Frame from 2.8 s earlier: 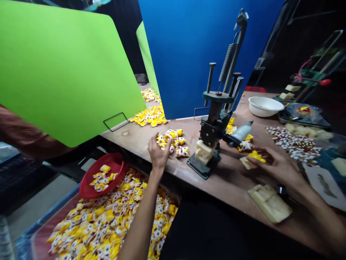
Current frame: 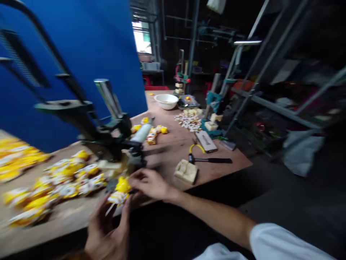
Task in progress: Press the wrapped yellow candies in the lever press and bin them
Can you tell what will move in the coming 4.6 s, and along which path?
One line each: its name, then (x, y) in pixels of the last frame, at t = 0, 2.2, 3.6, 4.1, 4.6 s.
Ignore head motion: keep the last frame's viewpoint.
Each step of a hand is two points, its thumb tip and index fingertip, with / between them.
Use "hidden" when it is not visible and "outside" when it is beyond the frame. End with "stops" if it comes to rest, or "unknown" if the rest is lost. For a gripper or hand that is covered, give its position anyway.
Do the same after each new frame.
press lever with whitish sleeve: (142, 134) (142, 134) (117, 169) (154, 133) (154, 133)
yellow and white candy: hidden (165, 149) hidden (79, 211) hidden
left hand: (125, 203)/(101, 199) (44, 195)/(10, 198) unknown
right hand: (127, 184)/(133, 178) (161, 155)/(162, 146) outside/(87, 228) (158, 133)/(160, 129) (161, 149)/(165, 145)

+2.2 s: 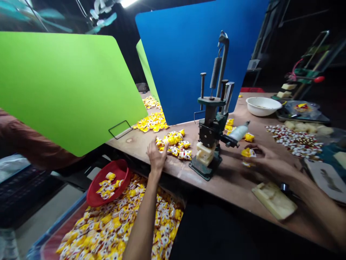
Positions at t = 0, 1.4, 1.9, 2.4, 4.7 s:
press lever with whitish sleeve: (239, 132) (228, 148) (239, 132) stops
yellow and white candy: (249, 152) hidden (180, 162) hidden hidden
right hand: (244, 156)/(245, 148) (189, 184)/(200, 175) (242, 134)/(245, 130) (245, 151)/(248, 149) (240, 147)/(243, 147)

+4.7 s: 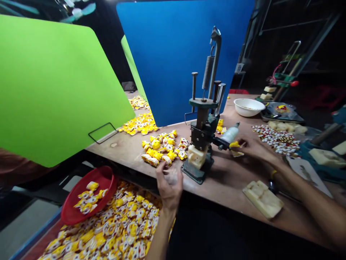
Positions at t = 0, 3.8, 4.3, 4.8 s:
press lever with whitish sleeve: (230, 134) (220, 148) (232, 136) (232, 136)
right hand: (232, 148)/(234, 148) (206, 181)/(205, 164) unknown

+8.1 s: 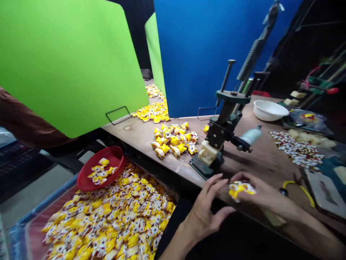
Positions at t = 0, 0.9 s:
yellow and white candy: (241, 190) (217, 186)
left hand: (231, 209)/(226, 181) (214, 193)/(209, 177)
right hand: (230, 186)/(230, 180) (222, 157)/(214, 170)

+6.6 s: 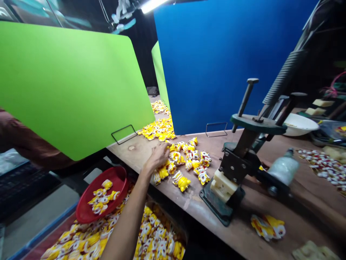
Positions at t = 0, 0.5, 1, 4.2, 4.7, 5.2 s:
yellow and white candy: hidden hidden (254, 228) outside (146, 253) hidden
left hand: (169, 149)/(172, 147) (179, 142)/(178, 137) outside/(223, 209) outside (140, 255)/(143, 258) unknown

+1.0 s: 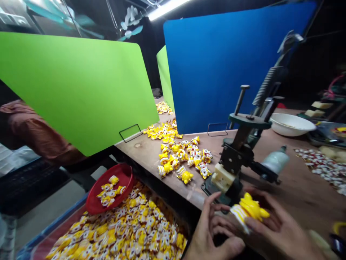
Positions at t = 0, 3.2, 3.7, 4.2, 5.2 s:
yellow and white candy: (249, 211) (139, 249) (153, 235) hidden hidden
left hand: (246, 258)/(222, 196) (132, 251)/(134, 251) (147, 237)/(150, 239) unknown

